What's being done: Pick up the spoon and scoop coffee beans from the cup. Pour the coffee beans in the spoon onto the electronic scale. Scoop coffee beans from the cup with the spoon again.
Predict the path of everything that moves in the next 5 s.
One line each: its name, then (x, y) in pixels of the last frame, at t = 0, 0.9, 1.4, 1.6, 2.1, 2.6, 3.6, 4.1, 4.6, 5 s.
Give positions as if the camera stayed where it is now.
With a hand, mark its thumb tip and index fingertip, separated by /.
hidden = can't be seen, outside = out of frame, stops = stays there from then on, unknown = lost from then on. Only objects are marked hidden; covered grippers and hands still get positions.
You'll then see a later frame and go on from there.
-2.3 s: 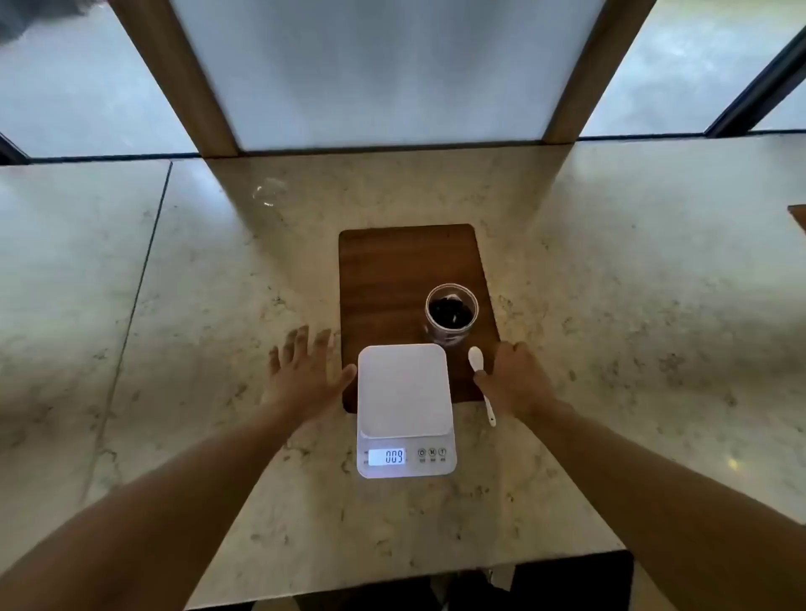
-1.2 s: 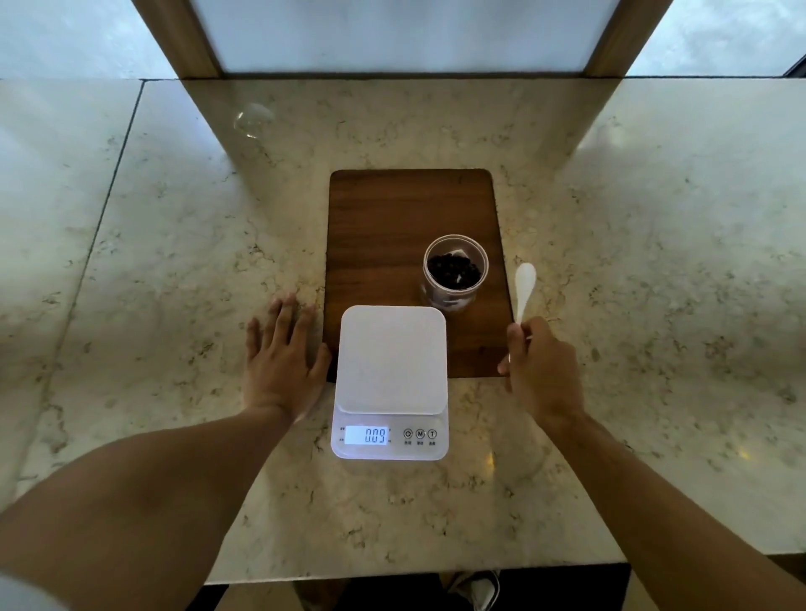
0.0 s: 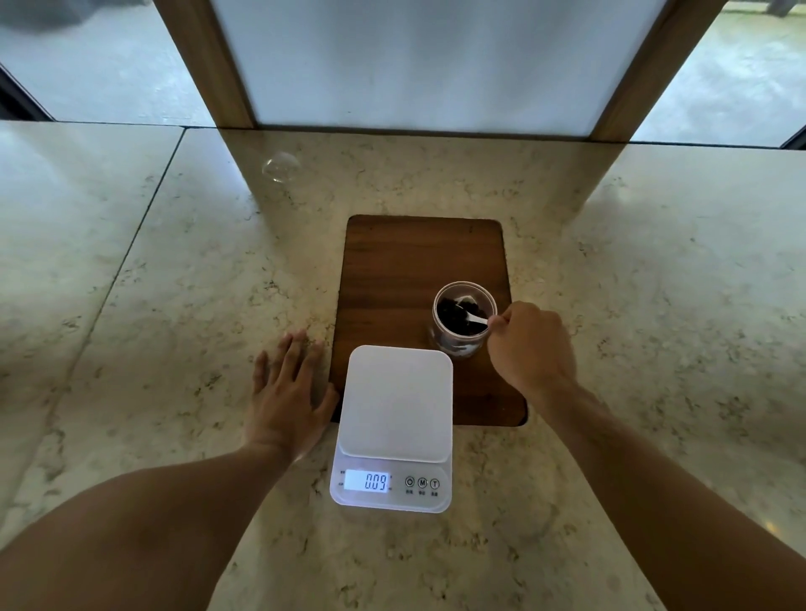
white plastic spoon: (482, 321) (483, 326) (480, 324) (483, 325) (487, 327) (488, 325) (429, 406) (434, 394) (497, 322) (485, 313)
spoonful of coffee beans: hidden hidden (453, 309) (455, 307) (461, 310) (462, 308) (402, 391) stops
right hand: (496, 311)/(503, 326) (500, 321)/(500, 347) (504, 323)/(503, 350) (508, 327)/(503, 351) (515, 332)/(502, 350) (518, 329)/(503, 347) (457, 410)/(455, 432) (469, 410)/(466, 425) (521, 335)/(518, 347) (497, 315)/(504, 323)

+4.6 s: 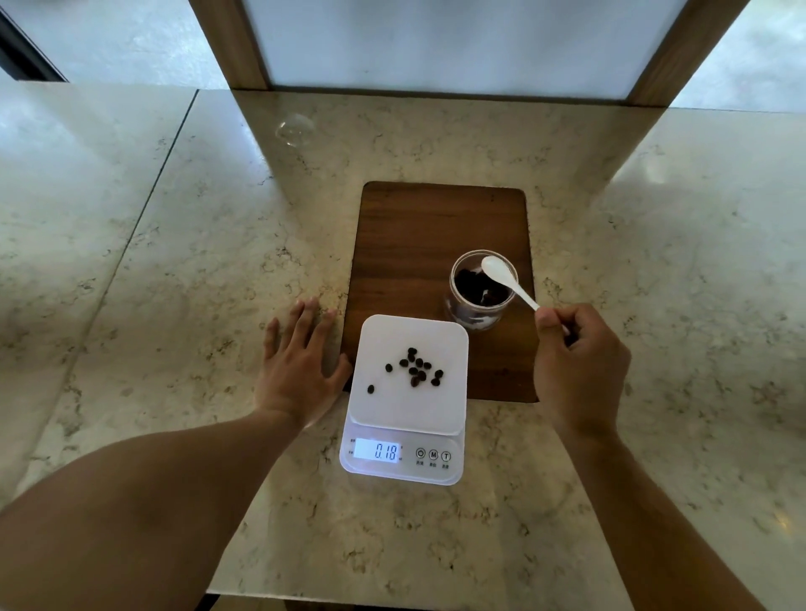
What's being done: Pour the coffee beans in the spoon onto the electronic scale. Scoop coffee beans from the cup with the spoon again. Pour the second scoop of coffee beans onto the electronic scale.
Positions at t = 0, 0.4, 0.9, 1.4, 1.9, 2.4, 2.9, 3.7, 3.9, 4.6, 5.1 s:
white plastic spoon: (519, 291) (505, 283) (495, 296) (499, 294) (498, 291) (498, 291) (506, 293) (473, 331) (463, 359) (456, 369) (501, 362)
spoonful of coffee beans: hidden hidden hidden hidden (470, 278) (470, 276) (478, 278) (443, 315) (434, 343) (425, 360) (417, 366)
right hand: (544, 306)/(539, 319) (518, 285)/(525, 294) (514, 289)/(521, 317) (518, 290)/(513, 316) (521, 291)/(515, 313) (524, 289)/(516, 312) (534, 293)/(524, 315) (507, 333)/(497, 358) (495, 359)/(489, 382) (486, 376)/(488, 394) (528, 387)/(522, 398)

